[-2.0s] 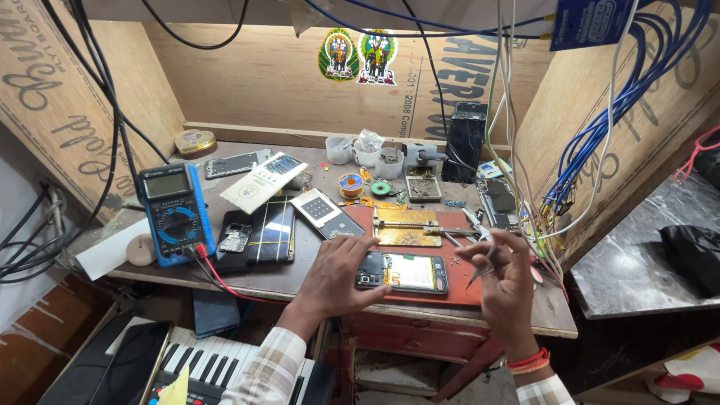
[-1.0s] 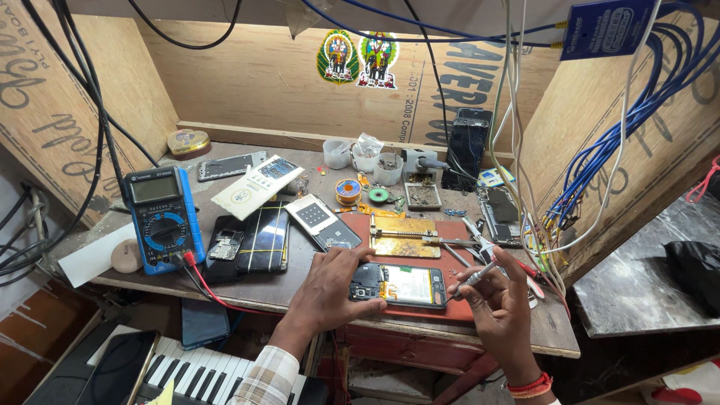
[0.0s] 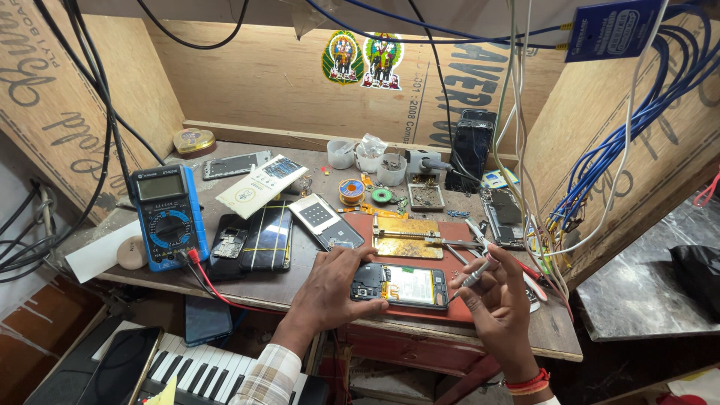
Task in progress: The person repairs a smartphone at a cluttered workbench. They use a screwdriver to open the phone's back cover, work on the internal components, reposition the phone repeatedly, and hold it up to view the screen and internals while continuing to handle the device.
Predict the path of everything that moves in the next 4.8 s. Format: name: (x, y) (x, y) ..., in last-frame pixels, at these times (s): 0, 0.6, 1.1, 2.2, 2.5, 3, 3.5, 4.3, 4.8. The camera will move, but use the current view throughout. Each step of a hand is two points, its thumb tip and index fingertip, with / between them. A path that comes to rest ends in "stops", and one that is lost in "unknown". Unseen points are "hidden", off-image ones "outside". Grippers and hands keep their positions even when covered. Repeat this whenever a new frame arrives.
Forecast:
black smartphone with exposed battery: (399, 285) (405, 273) (408, 268) (400, 274) (396, 277) (393, 282) (389, 282) (392, 261) (392, 251)
silver precision screwdriver: (474, 277) (476, 264) (479, 258) (470, 261) (467, 264) (467, 270) (463, 270) (459, 247) (475, 234)
left hand: (383, 313)/(372, 249) (390, 299)/(379, 239) (395, 294)/(382, 235) (385, 300)/(373, 240) (382, 303)/(370, 242) (379, 309)/(367, 245) (374, 310)/(362, 244) (377, 285)/(367, 231) (379, 275)/(367, 217)
right hand: (460, 292)/(490, 247) (458, 280)/(490, 233) (461, 275)/(492, 228) (457, 278)/(484, 233) (451, 281)/(483, 234) (452, 287)/(484, 240) (453, 289)/(482, 241) (447, 263)/(473, 218) (465, 240)/(499, 205)

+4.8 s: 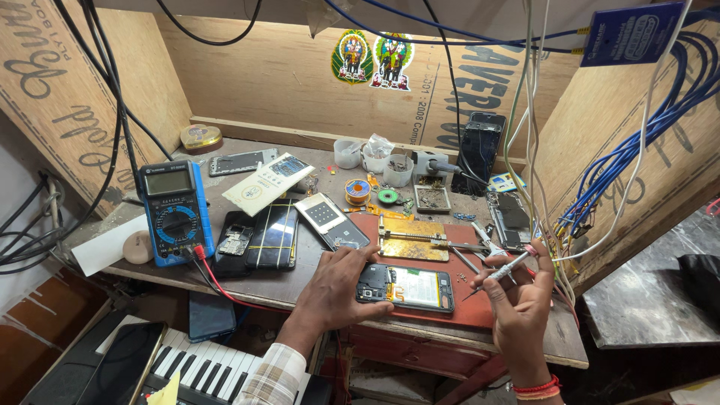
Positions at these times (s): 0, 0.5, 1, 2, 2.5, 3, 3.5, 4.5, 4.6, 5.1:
black smartphone with exposed battery: (405, 287) (404, 270) (408, 255) (407, 252) (414, 253) (416, 253) (414, 249) (418, 234) (417, 235) (415, 222)
silver precision screwdriver: (501, 272) (500, 263) (468, 246) (483, 248) (491, 249) (488, 246) (485, 244) (486, 234) (486, 234) (471, 227)
left hand: (389, 313)/(378, 246) (391, 301)/(380, 236) (393, 285)/(386, 226) (381, 260)/(370, 246) (387, 261)/(373, 247) (388, 261)/(369, 250) (387, 259)/(368, 249) (394, 249)/(374, 236) (392, 246)/(370, 231) (395, 226)/(374, 206)
right hand: (489, 279)/(530, 240) (483, 262)/(485, 246) (449, 252)/(449, 238) (454, 253)/(458, 243) (464, 258)/(469, 247) (453, 259)/(466, 249) (449, 254)/(467, 253) (456, 236)/(466, 231) (457, 236)/(464, 231) (450, 232)/(457, 212)

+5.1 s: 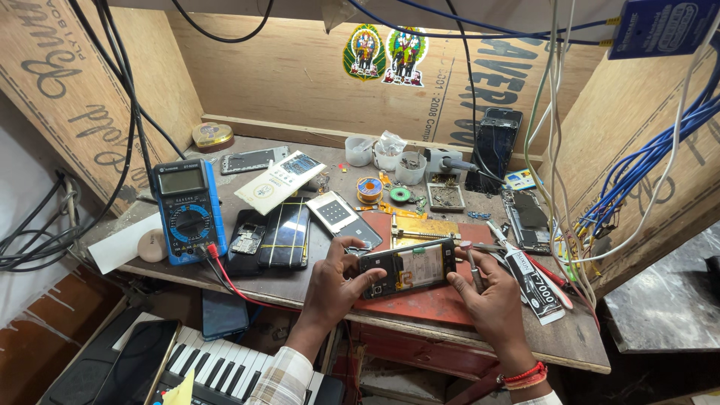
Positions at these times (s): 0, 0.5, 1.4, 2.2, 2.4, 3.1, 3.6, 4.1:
black smartphone with exposed battery: (407, 268) (405, 270) (410, 266) (417, 257) (420, 253) (428, 246) (431, 233) (434, 220)
silver precision screwdriver: (475, 271) (474, 267) (470, 256) (476, 245) (480, 240) (435, 195) (410, 195) (407, 184)
left hand: (385, 272)/(361, 246) (379, 265)/(357, 231) (370, 244)/(367, 214) (357, 233)/(360, 210) (364, 228)/(367, 207) (372, 216)/(375, 201) (374, 207)/(375, 192) (376, 194)/(377, 180)
right hand: (450, 276)/(459, 251) (453, 269)/(459, 249) (447, 260)/(456, 238) (458, 251)/(462, 233) (461, 247)/(466, 231) (434, 200)/(438, 186) (406, 193)/(417, 156) (402, 187)/(412, 151)

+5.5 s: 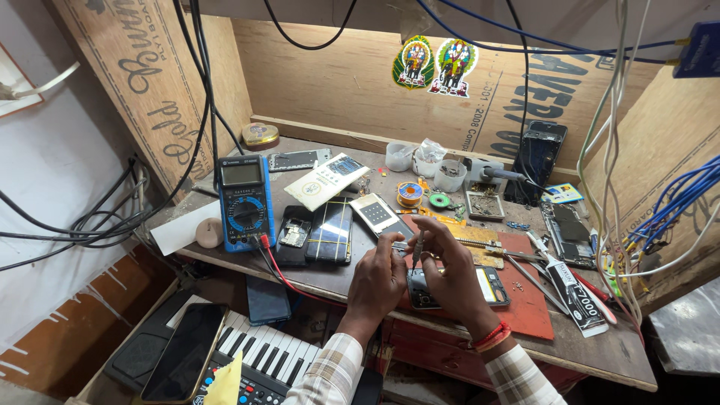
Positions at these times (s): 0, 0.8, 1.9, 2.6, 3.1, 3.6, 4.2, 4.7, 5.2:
black smartphone with exposed battery: (456, 288) (470, 269) (474, 261) (476, 260) stops
silver precision screwdriver: (417, 250) (435, 232) (438, 223) (448, 215) (506, 202) (473, 242) (558, 234) (554, 258) (592, 257)
left hand: (396, 252)/(397, 235) (409, 238)/(411, 221) (414, 231)/(416, 213) (416, 229)/(417, 213) (444, 239)/(442, 236) (447, 241)/(444, 237) (452, 242)/(440, 238) (445, 238)/(435, 235) (429, 231)/(433, 232)
right hand: (419, 256)/(413, 217) (433, 235)/(436, 197) (431, 236)/(441, 191) (441, 228)/(455, 183) (492, 212)/(524, 175) (449, 238)/(453, 233) (552, 237)/(553, 236) (539, 257)/(540, 254) (631, 225)/(572, 239)

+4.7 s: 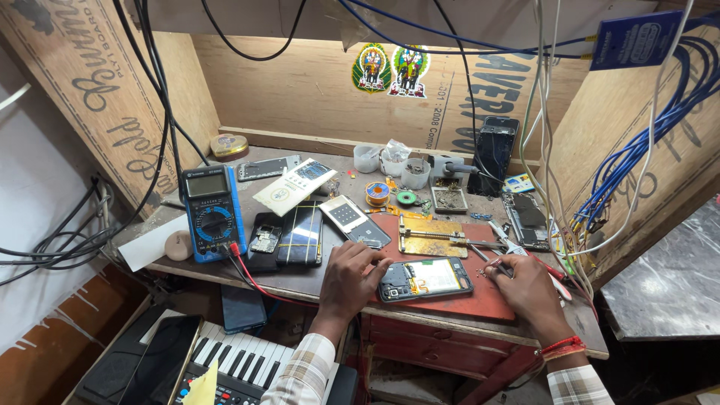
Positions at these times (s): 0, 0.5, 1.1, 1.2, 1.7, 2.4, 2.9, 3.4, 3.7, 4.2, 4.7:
silver precision screwdriver: (504, 270) (532, 271) (500, 282) (485, 288) (459, 299) (464, 305) (448, 272) (444, 271) (449, 266) (454, 266) (455, 264)
left hand: (391, 262)/(381, 260) (375, 257)/(380, 257) (373, 258)/(381, 254) (375, 257)/(382, 254) (401, 270)/(393, 264) (404, 268)/(397, 263) (389, 251)/(393, 248) stops
right hand: (489, 270)/(491, 267) (564, 239)/(515, 253) (477, 264)/(454, 255) (457, 277)/(451, 267) (453, 300)/(454, 287) (450, 299)/(458, 290) (442, 298)/(440, 258) (451, 301)/(437, 257) (448, 301)/(443, 255) stops

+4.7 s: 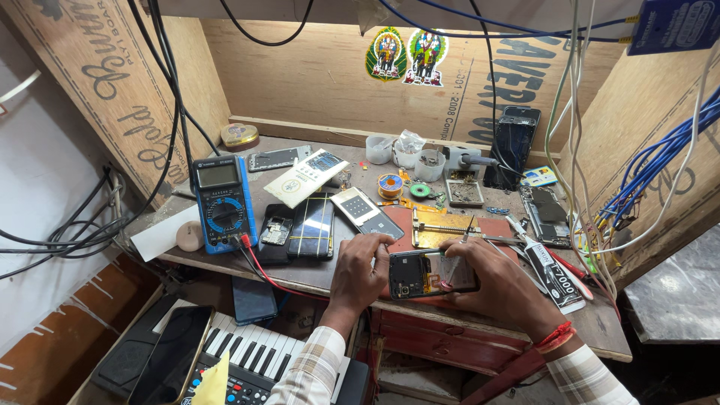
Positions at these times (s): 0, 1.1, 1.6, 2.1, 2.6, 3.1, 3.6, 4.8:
black smartphone with exposed battery: (434, 273) (440, 264) (445, 266) (445, 268) (446, 269) (446, 266) (445, 263) (442, 263)
silver precision screwdriver: (456, 260) (478, 264) (543, 269) (528, 269) (523, 269) (512, 275) (516, 276) (507, 272)
left hand: (383, 245)/(391, 243) (406, 256)/(395, 244) (410, 258)/(398, 249) (417, 269)/(399, 249) stops
right hand: (447, 301)/(447, 253) (459, 280)/(484, 247) (510, 257)/(526, 246) (486, 271)/(511, 249) (484, 271)/(506, 251) (482, 281)/(504, 259) (483, 281)/(503, 262) (478, 282)/(498, 267)

